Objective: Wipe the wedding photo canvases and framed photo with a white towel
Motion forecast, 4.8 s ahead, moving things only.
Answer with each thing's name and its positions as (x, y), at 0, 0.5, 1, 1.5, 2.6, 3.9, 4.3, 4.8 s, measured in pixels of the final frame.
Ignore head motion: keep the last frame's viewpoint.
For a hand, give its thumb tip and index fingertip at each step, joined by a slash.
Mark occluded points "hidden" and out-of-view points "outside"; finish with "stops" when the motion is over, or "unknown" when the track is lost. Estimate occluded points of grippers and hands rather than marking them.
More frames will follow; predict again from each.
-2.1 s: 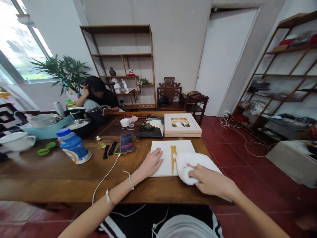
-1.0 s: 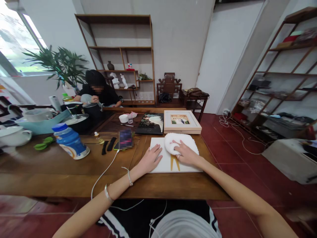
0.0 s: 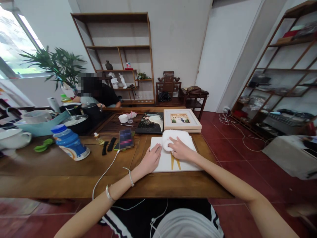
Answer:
white folded towel: (177, 141) (180, 159) (178, 150) (177, 142) (198, 144) (202, 136) (192, 154) (188, 160)
white wedding couple photo canvas: (173, 155) (174, 146) (173, 154) (173, 155) hidden (174, 145) (155, 130) (150, 128)
right hand: (174, 152)/(168, 149) (179, 176)/(173, 173) (175, 165)/(168, 162) (173, 152)/(168, 148) (194, 151)/(189, 149) (191, 138)/(192, 136) (190, 164)/(188, 163) (158, 135)/(146, 133)

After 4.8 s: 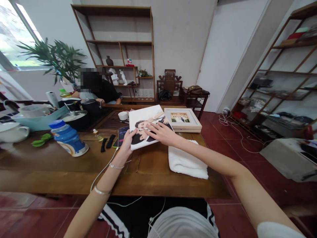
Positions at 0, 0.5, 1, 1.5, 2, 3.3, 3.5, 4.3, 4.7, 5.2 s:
white folded towel: (187, 161) (187, 161) (187, 161) (187, 161) (187, 161) (188, 153) (196, 151) (191, 145) (187, 139) (188, 139)
white wedding couple photo canvas: (150, 126) (142, 103) (142, 104) (141, 111) (148, 121) (151, 122) stops
dark bride photo canvas: (148, 122) (148, 122) (152, 123) (127, 126) (133, 162) (145, 164) (146, 166) (173, 156) stops
left hand: (139, 128)/(138, 126) (148, 131)/(149, 131) (145, 123)/(145, 122) (131, 133)/(129, 134) (122, 186)/(119, 183) (135, 183)/(133, 179) (135, 184)/(132, 181) (152, 145)/(149, 146) (152, 145)/(142, 152) (159, 152)/(158, 144)
right hand: (157, 134)/(146, 132) (154, 112)/(144, 102) (154, 110)/(145, 103) (154, 114)/(144, 108) (154, 125)/(143, 122) (184, 170)/(178, 158) (201, 162)/(199, 151) (193, 159)/(185, 155) (189, 151)/(180, 147) (190, 150)/(182, 146)

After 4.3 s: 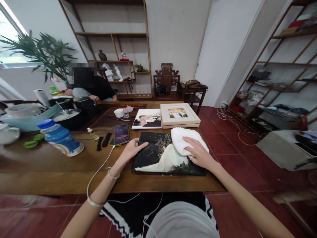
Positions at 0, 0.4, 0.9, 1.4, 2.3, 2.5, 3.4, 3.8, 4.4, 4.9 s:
white folded towel: (188, 141) (184, 135) (186, 135) (183, 157) (193, 155) (192, 144) (187, 137) (188, 157) (189, 134) (190, 159)
dark bride photo canvas: (167, 154) (167, 151) (169, 150) (163, 149) (168, 148) (168, 148) (168, 149) (166, 147) (169, 148) (167, 147)
left hand: (149, 142)/(147, 143) (150, 142)/(139, 149) (157, 149)/(156, 140) (157, 149)/(155, 139) (153, 144)/(156, 138) stops
right hand: (191, 155)/(183, 151) (187, 147)/(178, 143) (188, 146)/(180, 142) (187, 174)/(178, 170) (192, 169)/(190, 169) (188, 154)/(187, 152) (183, 144)/(180, 143) (187, 173)/(184, 172) (183, 139)/(182, 136) (188, 176)/(185, 174)

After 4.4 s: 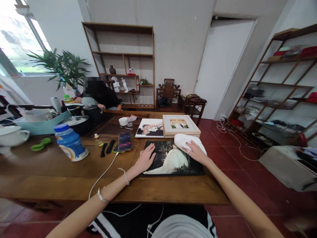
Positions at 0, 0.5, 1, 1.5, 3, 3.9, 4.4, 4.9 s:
white folded towel: (190, 144) (191, 168) (187, 144) (189, 163) (189, 155) (189, 147) (178, 170) (185, 146)
dark bride photo canvas: (170, 158) (168, 157) (170, 158) (167, 157) (168, 158) (170, 158) (167, 150) (168, 156)
right hand: (184, 148)/(183, 146) (189, 186)/(186, 184) (182, 151)/(181, 150) (188, 178)/(188, 179) (185, 162)/(185, 162) (183, 152)/(183, 153) (178, 191)/(177, 189) (178, 154)/(180, 156)

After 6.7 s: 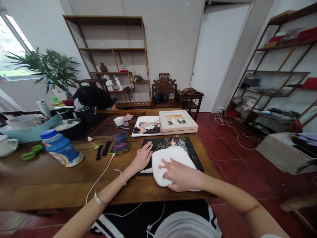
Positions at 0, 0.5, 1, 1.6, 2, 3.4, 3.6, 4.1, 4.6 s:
white folded towel: (172, 166) (172, 144) (172, 152) (173, 166) (170, 140) (172, 156) (172, 141) (172, 161) (167, 144)
dark bride photo canvas: (168, 145) (167, 161) (163, 164) (167, 144) (168, 158) (168, 140) (168, 160) (167, 143) (166, 166)
right hand: (170, 184)/(166, 181) (168, 156)/(164, 154) (170, 164)/(169, 163) (170, 186)/(164, 182) (164, 152)/(162, 149) (173, 175)/(165, 172) (169, 152)/(163, 150) (172, 181)/(165, 178) (161, 157)/(156, 154)

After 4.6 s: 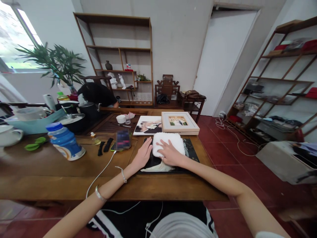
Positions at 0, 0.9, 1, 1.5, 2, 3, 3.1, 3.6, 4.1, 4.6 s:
white folded towel: (168, 144) (162, 142) (158, 141) (189, 142) (191, 164) (188, 149) (186, 143) (188, 164) (186, 143) (185, 162)
dark bride photo canvas: (166, 166) (167, 160) (167, 158) (169, 156) (166, 154) (168, 156) (169, 156) (164, 154) (169, 156) (163, 153)
left hand: (151, 146)/(153, 139) (153, 151)/(158, 149) stops
right hand: (162, 157)/(157, 153) (152, 143)/(154, 145) (147, 143)/(149, 144) (183, 149)/(181, 149) (190, 178)/(186, 178) (183, 158)/(183, 159) (181, 149)/(181, 150) (184, 180)/(188, 183) (180, 150)/(179, 150) (183, 177)/(185, 177)

